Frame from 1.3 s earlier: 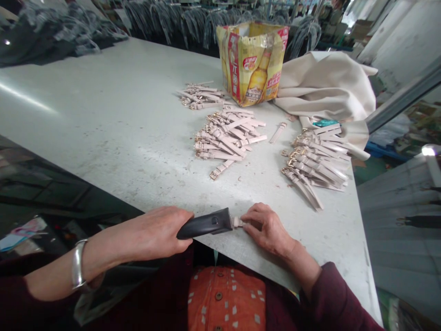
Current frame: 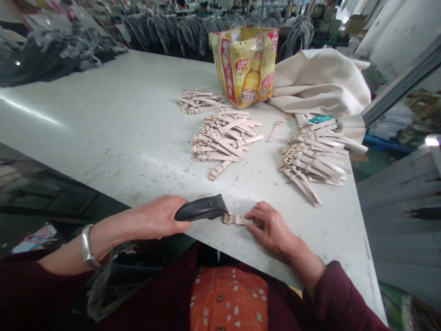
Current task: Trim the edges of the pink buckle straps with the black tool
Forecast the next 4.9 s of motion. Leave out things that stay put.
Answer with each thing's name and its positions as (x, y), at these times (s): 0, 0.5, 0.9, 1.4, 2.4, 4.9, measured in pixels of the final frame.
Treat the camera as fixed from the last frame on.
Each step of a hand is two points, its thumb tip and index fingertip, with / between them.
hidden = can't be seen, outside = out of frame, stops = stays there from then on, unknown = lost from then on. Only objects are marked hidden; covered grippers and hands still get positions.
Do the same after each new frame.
black electric trimmer: (201, 209) (209, 204) (224, 219) (232, 219) (232, 205) (184, 221)
pink buckle strap: (241, 220) (242, 219) (255, 220) (257, 220) (260, 215) hidden
left hand: (188, 226)/(181, 227) (198, 220)/(193, 222) (209, 230)/(204, 229) (218, 228)/(213, 228) (218, 218)/(212, 219) (178, 237)/(177, 237)
right hand: (250, 226)/(244, 223) (250, 226)/(244, 221) (253, 227)/(244, 206) (256, 228)/(244, 203) (257, 221)/(250, 190) unknown

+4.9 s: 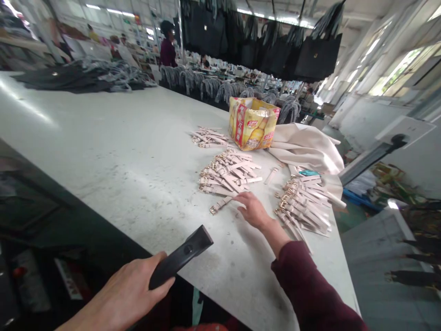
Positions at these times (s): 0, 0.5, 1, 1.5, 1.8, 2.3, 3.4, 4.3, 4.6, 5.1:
black electric trimmer: (181, 257) (178, 258) (202, 258) (207, 256) (207, 255) (205, 252) (211, 253) (222, 246) (207, 251) (219, 249)
pink buckle strap: hidden (216, 226) (232, 252) (235, 251) (235, 252) (235, 252) (237, 251) (246, 261) (245, 260) (252, 261)
left hand: (171, 276)/(168, 277) (167, 279)/(166, 280) (187, 276)/(182, 279) (190, 272)/(187, 274) (192, 271)/(187, 275) (189, 266)/(186, 270) (195, 267)/(191, 269) (207, 259)/(202, 262) (192, 265)/(188, 267) (206, 262)/(197, 263)

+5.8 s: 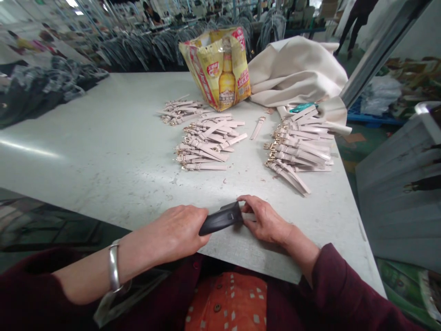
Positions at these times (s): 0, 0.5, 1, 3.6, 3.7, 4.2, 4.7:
black electric trimmer: (219, 220) (217, 219) (209, 225) (175, 230) (184, 229) (191, 224) (206, 215)
pink buckle strap: (205, 166) (205, 166) (205, 166) (223, 205) (230, 211) (230, 212) (235, 213)
left hand: (204, 233)/(199, 233) (204, 231)/(199, 233) (196, 236)/(193, 238) (165, 250)/(164, 254) (172, 248)/(170, 251) (175, 242)/(175, 244) (189, 228)/(189, 229)
right hand: (247, 223)/(236, 203) (245, 223)/(235, 204) (244, 225)/(236, 205) (228, 205)/(222, 205) (234, 215)/(225, 210) (236, 215)/(233, 215) (236, 218)/(232, 217)

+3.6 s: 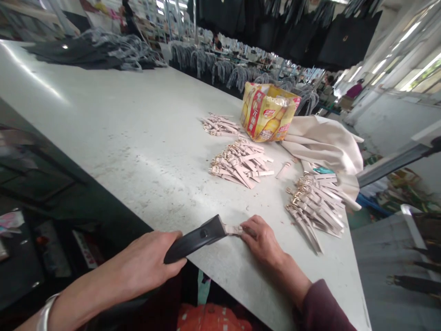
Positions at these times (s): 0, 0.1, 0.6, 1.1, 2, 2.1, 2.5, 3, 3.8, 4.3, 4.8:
black electric trimmer: (195, 240) (203, 242) (212, 240) (230, 237) (221, 229) (223, 234) (233, 228) (235, 234) (205, 244) (216, 234) (213, 239)
pink buckle strap: (236, 231) (243, 240) (248, 242) (254, 244) (250, 243) (251, 244) (254, 244) (259, 246) (249, 251) (245, 248) (240, 244)
left hand: (181, 259)/(176, 263) (188, 259)/(182, 262) (194, 254)/(192, 257) (214, 245)/(210, 244) (207, 240)/(201, 238) (208, 241)/(204, 240) (220, 239)/(213, 238) (218, 244)/(214, 241) (189, 263)/(182, 261) (202, 251)/(196, 251) (197, 254)/(193, 256)
right hand: (243, 233)/(238, 230) (247, 246)/(241, 238) (250, 248)/(250, 246) (250, 250)/(248, 248) (251, 251)/(248, 247) (251, 250)/(248, 247) (251, 249)/(249, 246) (251, 247)/(249, 246) (250, 258)/(246, 261) (251, 252)/(241, 251) (241, 249)/(239, 252)

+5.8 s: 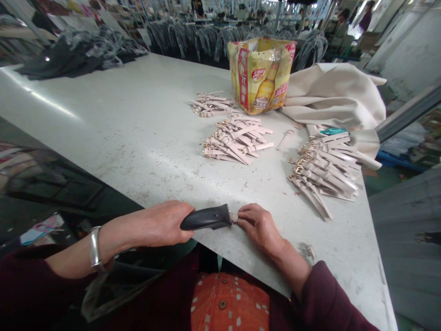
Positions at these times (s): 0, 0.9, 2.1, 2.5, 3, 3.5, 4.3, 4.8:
black electric trimmer: (205, 219) (213, 205) (231, 213) (212, 204) (217, 202) (228, 213) (224, 209) (227, 203)
pink buckle strap: (236, 218) (245, 216) (255, 214) (245, 216) (244, 215) (251, 212) stops
left hand: (189, 233)/(187, 233) (202, 222)/(195, 222) (216, 225)/(212, 225) (201, 218)/(195, 219) (206, 218)/(199, 220) (214, 225)/(210, 222) (210, 214)/(208, 215) (210, 207)/(208, 206)
right hand: (238, 220)/(233, 224) (252, 220)/(244, 210) (256, 221)/(248, 196) (256, 222)/(247, 199) (256, 221)/(246, 203) (255, 219)/(246, 201) (256, 220)/(246, 201) (257, 217)/(248, 197)

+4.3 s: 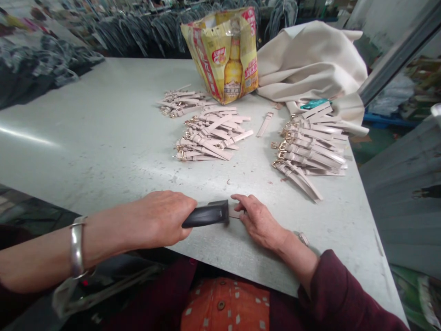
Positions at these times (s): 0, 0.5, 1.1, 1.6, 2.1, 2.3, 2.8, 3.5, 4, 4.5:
black electric trimmer: (205, 215) (208, 208) (215, 208) (186, 208) (194, 210) (191, 208) (191, 205) (180, 190) (184, 192) (184, 190)
pink buckle strap: (236, 211) (236, 211) (241, 209) (232, 210) (241, 209) (234, 209) (228, 207) (257, 209) (257, 180) (310, 133)
left hand: (188, 225)/(187, 226) (189, 216)/(187, 216) (196, 215)/(193, 215) (169, 219)/(165, 221) (180, 226)/(177, 226) (183, 225)/(179, 224) (185, 221)/(178, 222) (179, 205)/(171, 213) (184, 206)/(180, 209) unknown
right hand: (245, 218)/(230, 200) (245, 214)/(231, 195) (245, 213)/(232, 194) (245, 214)/(231, 201) (245, 215)/(244, 209) (240, 218)/(242, 211) (230, 211)/(230, 209) (289, 226)/(283, 211) (268, 182)/(263, 180) (312, 137)/(306, 129)

